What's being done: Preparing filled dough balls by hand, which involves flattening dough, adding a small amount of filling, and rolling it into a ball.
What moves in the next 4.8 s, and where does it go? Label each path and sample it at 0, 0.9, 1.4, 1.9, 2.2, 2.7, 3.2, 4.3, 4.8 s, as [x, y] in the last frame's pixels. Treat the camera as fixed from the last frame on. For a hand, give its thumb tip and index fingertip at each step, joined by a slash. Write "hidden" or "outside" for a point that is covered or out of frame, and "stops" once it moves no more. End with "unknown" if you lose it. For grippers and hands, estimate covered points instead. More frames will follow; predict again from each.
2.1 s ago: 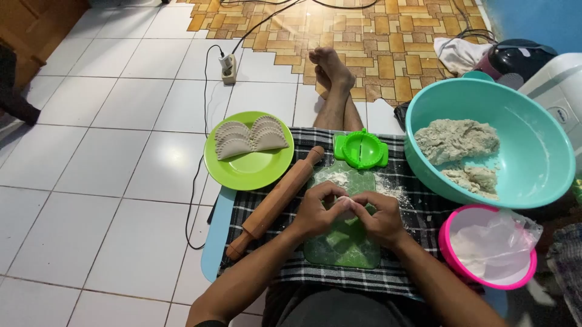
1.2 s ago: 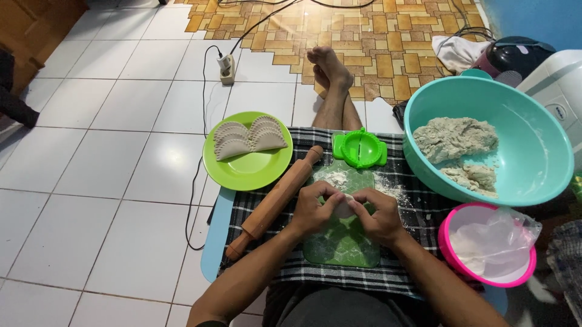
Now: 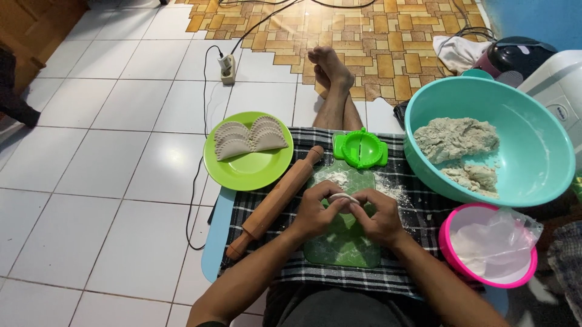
small piece of white dough: [343, 200] [341, 197] [346, 202] [352, 212] [353, 211] [347, 209] [348, 208] [349, 193] [350, 196]
left hand: [346, 196]/[345, 197] [342, 191]/[341, 199] [345, 193]/[345, 189] [351, 199]/[355, 191] [349, 196]/[354, 191] [346, 195]/[346, 198] [346, 194]/[350, 198] [353, 201]/[344, 184] [344, 195]/[344, 188]
right hand: [349, 202]/[349, 202] [348, 199]/[348, 199] [353, 195]/[349, 195] [354, 196]/[352, 195] [357, 197]/[355, 196] [350, 200]/[346, 196] [350, 200]/[349, 201] [351, 197]/[351, 194] [353, 194]/[352, 189]

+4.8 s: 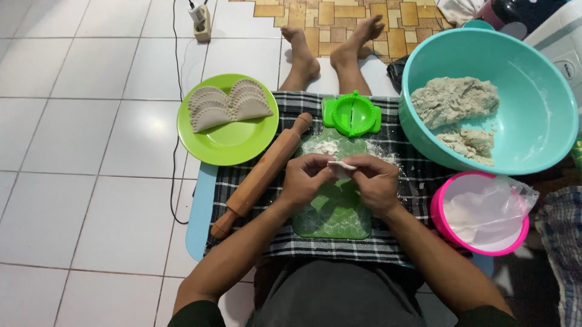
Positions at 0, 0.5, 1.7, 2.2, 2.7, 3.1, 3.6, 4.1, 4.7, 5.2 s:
small piece of white dough: [342, 167] [341, 166] [328, 171] [330, 178] [331, 171] [333, 164] [334, 168] stops
left hand: [335, 166]/[335, 158] [340, 170]/[336, 156] [341, 174]/[343, 171] [343, 178]/[346, 175] [336, 167]/[343, 167] [335, 166]/[333, 155] [334, 162]/[335, 160] [335, 166]/[332, 164] [337, 166]/[335, 160] [336, 163]/[336, 157]
right hand: [345, 165]/[344, 160] [349, 162]/[346, 154] [331, 182]/[333, 161] [328, 181]/[332, 168] [326, 176]/[334, 158] [338, 169]/[339, 157] [340, 167]/[340, 155] [332, 176]/[338, 152] [337, 172]/[338, 158] [339, 167]/[340, 160]

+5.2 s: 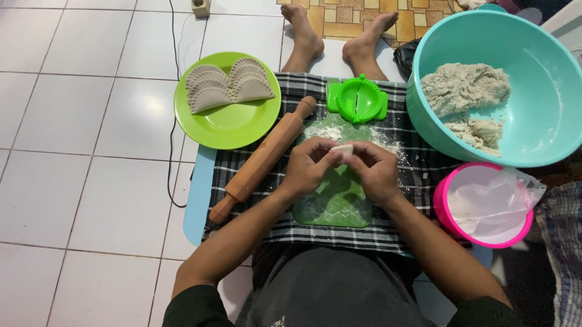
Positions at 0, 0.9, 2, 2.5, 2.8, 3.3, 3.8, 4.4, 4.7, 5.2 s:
left hand: [340, 149]/[340, 143] [343, 154]/[341, 148] [344, 155]/[340, 157] [343, 154]/[345, 159] [339, 151]/[339, 149] [335, 148]/[337, 147] [337, 152]/[334, 156] [343, 156]/[339, 152] [343, 155]/[341, 156] [340, 154]/[337, 156]
right hand: [343, 153]/[344, 146] [346, 153]/[343, 158] [344, 156]/[344, 165] [347, 157]/[347, 172] [344, 157]/[341, 165] [350, 152]/[347, 151] [348, 157]/[348, 158] [345, 153]/[343, 150] [344, 153]/[342, 153] [343, 153]/[341, 156]

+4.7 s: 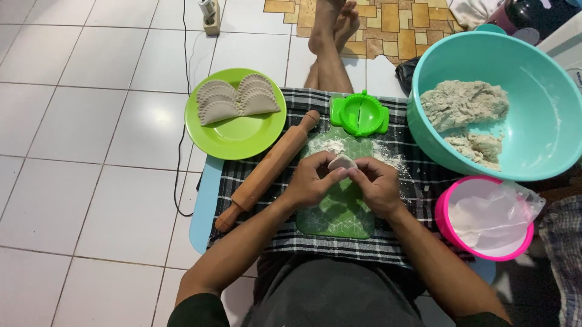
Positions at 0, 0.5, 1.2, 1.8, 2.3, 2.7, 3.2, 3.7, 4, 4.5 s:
left hand: [346, 168]/[344, 169] [343, 167]/[340, 169] [342, 167]/[342, 161] [336, 160]/[338, 165] [332, 153]/[338, 164] [343, 169]/[339, 154] [342, 166]/[343, 154] [349, 181]/[344, 165] [328, 153]/[332, 162] [345, 171]/[345, 172]
right hand: [347, 166]/[346, 166] [346, 166]/[344, 169] [350, 164]/[347, 166] [340, 171]/[338, 169] [348, 168]/[348, 160] [351, 166]/[348, 156] [345, 166]/[351, 154] [341, 177]/[346, 157] [347, 176]/[351, 158] [337, 179]/[339, 157]

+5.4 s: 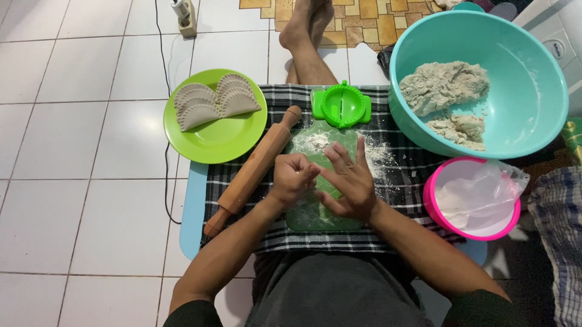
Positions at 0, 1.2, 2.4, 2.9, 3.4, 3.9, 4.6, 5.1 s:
small piece of white dough: hidden [321, 166] [329, 158] [334, 160] [328, 164] [331, 165] [329, 164] [327, 163]
left hand: [321, 161]/[310, 179] [327, 164]/[325, 165] [326, 156]/[324, 149] [325, 157]/[326, 159] [324, 156]/[324, 158] [331, 164]/[324, 170] [324, 155]/[325, 167] [320, 153]/[323, 156]
right hand: [313, 193]/[315, 170] [313, 177]/[324, 155] [327, 162]/[330, 160] [327, 165]/[332, 168] [326, 163]/[328, 173] [338, 163]/[337, 174] [336, 161]/[332, 174] [330, 163]/[331, 167]

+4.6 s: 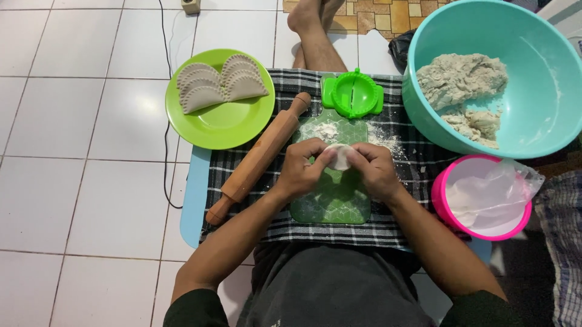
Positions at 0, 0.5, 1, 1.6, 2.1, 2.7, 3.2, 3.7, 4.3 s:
small piece of white dough: [338, 156] [336, 154] [341, 160] [340, 159] [347, 162] [332, 150] [309, 145] [313, 146] [317, 138]
left hand: [334, 147]/[334, 158] [330, 144]/[332, 147] [337, 155]/[336, 160] [342, 153]/[340, 153] [347, 151]/[346, 157] [331, 142]/[331, 144] [310, 145]/[306, 118] [305, 145]/[307, 136] [309, 137]/[313, 134]
right hand: [346, 153]/[340, 166] [339, 155]/[339, 159] [343, 159]/[346, 171] [343, 157]/[345, 159] [339, 167]/[341, 160] [333, 151]/[334, 154] [306, 161]/[318, 142] [321, 148]/[327, 136] [322, 138]/[326, 133]

